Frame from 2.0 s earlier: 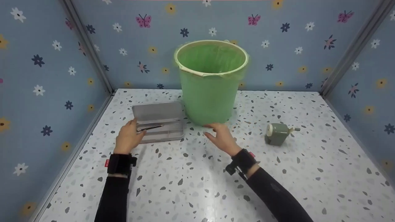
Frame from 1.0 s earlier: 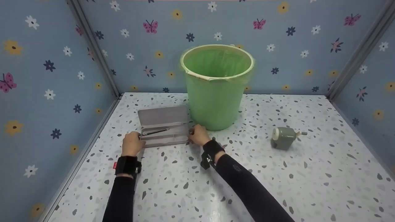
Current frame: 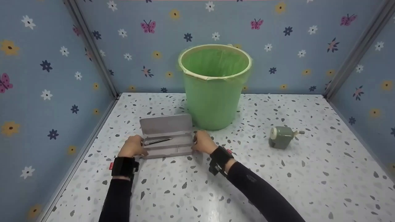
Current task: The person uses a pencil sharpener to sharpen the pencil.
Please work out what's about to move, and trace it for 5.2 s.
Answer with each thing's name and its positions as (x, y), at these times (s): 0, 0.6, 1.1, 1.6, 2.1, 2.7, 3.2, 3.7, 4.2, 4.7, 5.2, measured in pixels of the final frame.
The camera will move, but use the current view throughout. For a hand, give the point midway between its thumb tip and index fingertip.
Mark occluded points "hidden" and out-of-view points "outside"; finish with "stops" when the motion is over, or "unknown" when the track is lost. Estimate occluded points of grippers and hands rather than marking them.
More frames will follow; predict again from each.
gray pencil case: (167, 136) (182, 142) (196, 143) (198, 144) stops
black pencil: (158, 141) (158, 141) (158, 141) (158, 141) (192, 147) (194, 148) (195, 144) (198, 142) (198, 140) (200, 139) (206, 141)
green hand-crank pencil sharpener: (281, 137) (281, 137) (281, 137) (281, 137) (281, 137) (281, 137) (281, 137) (280, 137) (279, 138) (267, 143) (254, 147)
left hand: (141, 148) (156, 151) (170, 153) (172, 147) (182, 145) (183, 146) (182, 141) (185, 139) (186, 138) (190, 137) (198, 139)
right hand: (189, 143) (203, 150) (219, 153) (221, 153) (222, 154) (222, 152) (255, 126) (275, 131) (273, 132) (262, 138) (249, 143)

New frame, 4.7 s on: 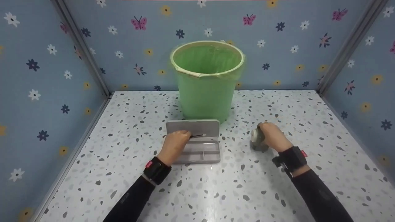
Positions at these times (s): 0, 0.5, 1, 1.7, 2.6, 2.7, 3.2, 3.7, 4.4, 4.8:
black pencil: (193, 137) (199, 139) (211, 141) (223, 142) (229, 142) (230, 142) (231, 142) (229, 142) (220, 142) (220, 142)
green hand-crank pencil sharpener: (260, 139) (248, 143) (242, 145) (242, 145) (241, 146) (241, 146) (242, 146) (244, 145) (247, 145) (247, 144)
left hand: (184, 135) (192, 137) (204, 138) (214, 145) (222, 140) (223, 139) (225, 140) (229, 140) (243, 142) (243, 144)
right hand: (256, 134) (243, 140) (237, 141) (237, 141) (238, 139) (238, 139) (238, 139) (245, 139) (253, 150) (254, 149)

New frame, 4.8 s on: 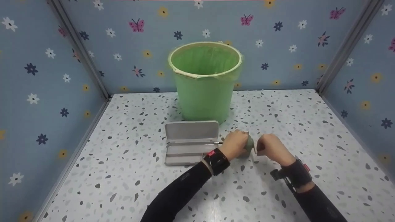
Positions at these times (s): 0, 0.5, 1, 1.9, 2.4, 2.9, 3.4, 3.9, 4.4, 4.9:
right hand: (254, 149) (254, 145) (254, 139) (250, 140) (251, 151) (253, 151) (253, 139) (250, 131) (250, 137) (249, 142)

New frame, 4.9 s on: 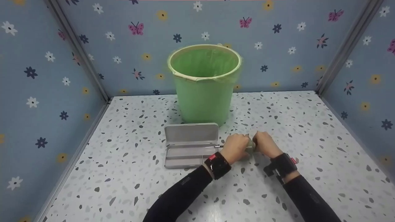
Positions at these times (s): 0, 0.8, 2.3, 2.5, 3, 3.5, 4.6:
right hand: (249, 144) (250, 150) (253, 140) (252, 138) (250, 134) (251, 141) (253, 154)

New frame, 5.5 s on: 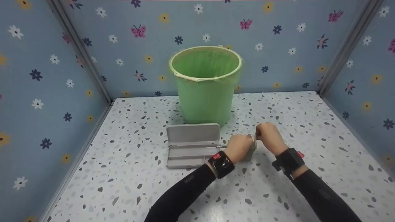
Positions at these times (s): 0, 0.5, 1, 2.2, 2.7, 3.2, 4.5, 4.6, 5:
right hand: (252, 134) (252, 142) (253, 154) (253, 135) (252, 136) (251, 143) (253, 140) (253, 137) (251, 132)

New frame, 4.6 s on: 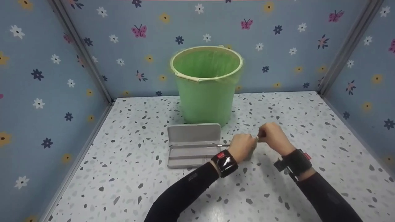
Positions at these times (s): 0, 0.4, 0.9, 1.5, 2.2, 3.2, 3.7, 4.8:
right hand: (254, 137) (252, 132) (250, 140) (253, 152) (254, 148) (253, 138) (250, 133) (252, 152)

